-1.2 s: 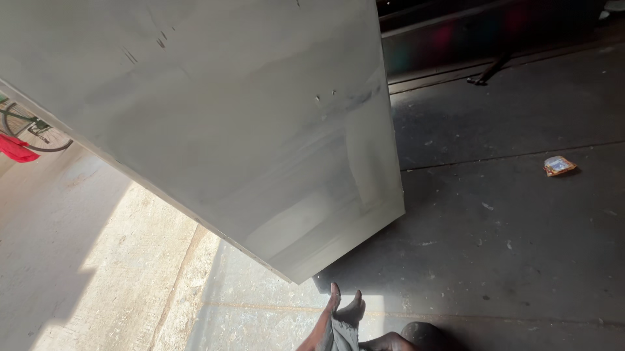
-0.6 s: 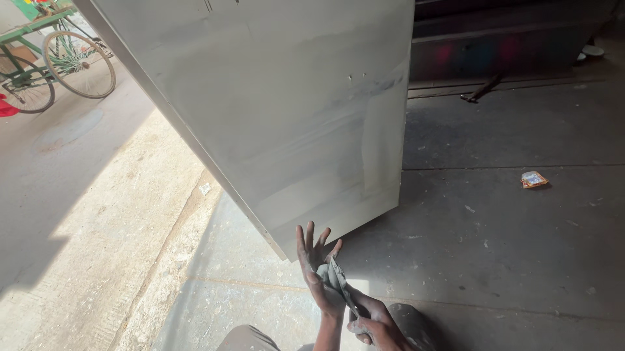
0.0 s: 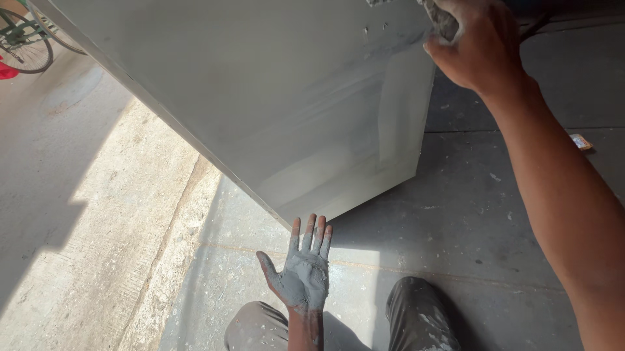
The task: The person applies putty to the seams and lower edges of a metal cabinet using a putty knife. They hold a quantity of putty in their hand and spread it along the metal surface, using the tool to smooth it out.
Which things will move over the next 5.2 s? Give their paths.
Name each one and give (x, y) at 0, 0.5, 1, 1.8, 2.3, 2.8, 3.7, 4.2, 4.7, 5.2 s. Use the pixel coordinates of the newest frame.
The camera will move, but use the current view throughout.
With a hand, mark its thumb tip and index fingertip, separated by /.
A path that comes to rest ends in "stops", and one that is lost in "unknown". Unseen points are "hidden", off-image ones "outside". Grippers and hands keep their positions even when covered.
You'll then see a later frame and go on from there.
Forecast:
putty knife: (430, 8) (412, 130) (392, 201) (385, 251) (406, 174) (411, 193) (419, 220) (481, 119) (442, 214) (513, 258)
lump of grey putty: (308, 275) (309, 280) (313, 270) (361, 238) (302, 255) (306, 272) (309, 274) (303, 293) (289, 282) (216, 344)
left hand: (255, 253)/(299, 220) (267, 251)/(303, 232) (292, 235)/(308, 228) (338, 242)/(329, 190) (248, 238)/(291, 201) (260, 247)/(295, 222) (269, 243)/(302, 225) (266, 258)/(296, 246) (248, 252)/(279, 235) (160, 339)/(185, 297)
right hand: (428, 44)/(436, 2) (417, 160)/(408, 125) (401, 228)/(393, 201) (398, 284)/(377, 263) (418, 209)/(405, 172) unknown

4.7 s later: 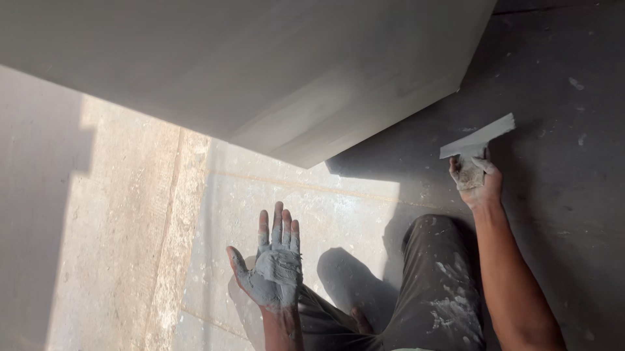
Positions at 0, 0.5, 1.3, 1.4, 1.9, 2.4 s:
putty knife: (475, 148) (561, 214) (551, 26) (505, 80) (366, 165) (303, 85)
lump of grey putty: (279, 270) (216, 335) outside outside outside outside
left hand: (227, 249)/(265, 214) (160, 339)/(175, 296) outside/(161, 333) outside/(162, 330) outside/(153, 345) outside/(197, 323)
right hand: (475, 155)/(468, 149) (582, 223)/(565, 206) (560, 39)/(551, 22) (509, 82)/(498, 74) (374, 156)/(364, 153) (316, 120)/(306, 110)

